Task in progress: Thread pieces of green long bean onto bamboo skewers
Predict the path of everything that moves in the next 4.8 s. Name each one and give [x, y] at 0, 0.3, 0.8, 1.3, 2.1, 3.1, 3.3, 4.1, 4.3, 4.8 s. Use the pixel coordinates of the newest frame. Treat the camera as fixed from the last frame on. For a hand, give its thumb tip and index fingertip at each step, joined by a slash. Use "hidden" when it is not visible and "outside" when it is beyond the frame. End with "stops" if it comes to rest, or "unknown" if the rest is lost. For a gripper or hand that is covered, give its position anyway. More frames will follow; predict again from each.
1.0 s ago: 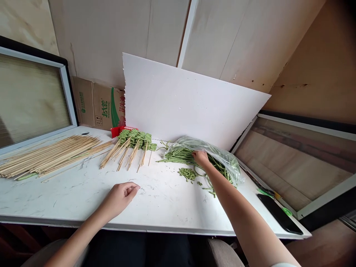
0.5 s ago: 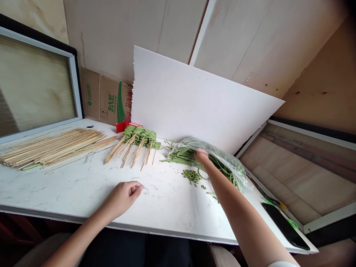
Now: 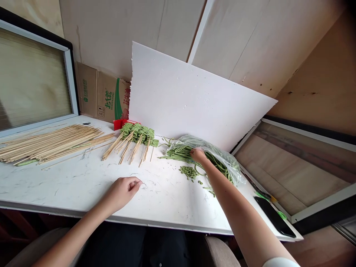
long green bean: hidden hidden hidden hidden hidden [217, 114] [220, 102] [119, 121] [124, 131] [136, 183]
right hand: [191, 153]/[191, 154] [189, 153]/[188, 152] [185, 151]/[185, 153] [184, 151]/[183, 151] unknown

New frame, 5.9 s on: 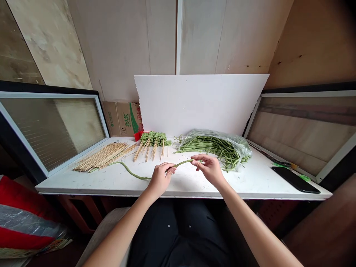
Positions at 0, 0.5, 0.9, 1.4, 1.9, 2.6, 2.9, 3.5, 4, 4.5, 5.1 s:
long green bean: [149, 179] [142, 183] [141, 182] [142, 180] [142, 182] [141, 180] stops
short green bean piece: hidden hidden hidden hidden hidden hidden hidden hidden [184, 174] [194, 170] hidden
left hand: [176, 166]/[178, 169] [183, 170]/[184, 173] [185, 173]/[184, 179] [185, 174]/[184, 181] [181, 170]/[182, 167] [184, 174]/[179, 170] [186, 179]/[181, 172] [183, 175]/[183, 176] [184, 174]/[182, 180] [182, 173]/[182, 166] [181, 177]/[180, 175]
right hand: [192, 161]/[192, 159] [185, 169]/[185, 168] [183, 171]/[185, 174] [184, 174]/[183, 176] [196, 158]/[199, 158] [188, 170]/[185, 166] [183, 173]/[183, 171] [181, 173]/[182, 174] [184, 173]/[184, 175] [191, 170]/[192, 169] [183, 173]/[183, 172]

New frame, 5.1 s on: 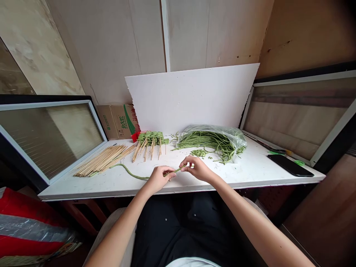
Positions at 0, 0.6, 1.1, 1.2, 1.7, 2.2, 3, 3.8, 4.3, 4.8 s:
short green bean piece: hidden [181, 169] [184, 163] [189, 159] [192, 162] [191, 163] hidden hidden hidden hidden
short green bean piece: hidden hidden hidden hidden hidden hidden hidden [182, 165] [191, 162] [191, 162]
right hand: [179, 169]/[180, 168] [179, 171]/[178, 173] [182, 165]/[182, 165] [186, 160]/[186, 161] [189, 162]/[189, 162] [194, 159]/[190, 159] [176, 169]/[175, 168] [179, 166]/[179, 167] [193, 158]/[193, 158] [192, 156]/[190, 157]

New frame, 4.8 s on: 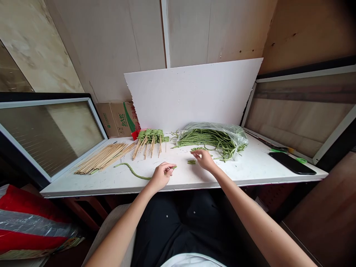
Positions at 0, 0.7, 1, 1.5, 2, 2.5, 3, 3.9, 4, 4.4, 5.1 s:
short green bean piece: hidden hidden hidden hidden hidden [179, 169] [192, 156] hidden hidden hidden hidden
short green bean piece: hidden hidden hidden hidden hidden hidden hidden hidden hidden [179, 169] [196, 173]
left hand: [174, 169]/[176, 166] [176, 169]/[176, 170] [176, 169]/[177, 175] [178, 168]/[176, 177] [175, 167]/[176, 168] [175, 168]/[177, 171] [171, 166]/[177, 164] [177, 173]/[177, 170] [175, 171]/[176, 171] [177, 171]/[177, 177] [177, 168]/[177, 170]
right hand: [192, 154]/[190, 154] [176, 169]/[177, 168] [176, 168]/[177, 169] [178, 170]/[178, 171] [176, 165]/[175, 166] [179, 167]/[176, 168] [189, 154]/[189, 155] [177, 168]/[176, 169] [177, 168]/[177, 168] [179, 169]/[177, 171] [192, 157]/[192, 158]

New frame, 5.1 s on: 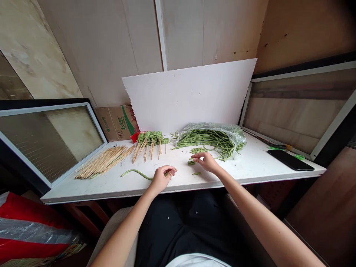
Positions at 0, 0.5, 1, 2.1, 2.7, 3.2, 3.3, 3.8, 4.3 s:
short green bean piece: [196, 174] [194, 173] [193, 171] [190, 158] hidden hidden hidden hidden hidden
short green bean piece: hidden hidden hidden hidden hidden hidden hidden [180, 171] [193, 159]
left hand: [177, 169]/[177, 171] [179, 173]/[178, 175] [180, 174]/[179, 177] [175, 172]/[178, 173] [172, 170]/[173, 164] [174, 169]/[175, 171] [176, 170]/[177, 172] [178, 170]/[177, 178] [174, 171]/[175, 173]
right hand: [192, 158]/[192, 158] [197, 177]/[196, 173] [196, 174]/[193, 172] [190, 157]/[189, 159] [173, 175]/[172, 169] [175, 169]/[175, 170] [178, 168]/[176, 170] [175, 171]/[176, 173] [192, 158]/[190, 158]

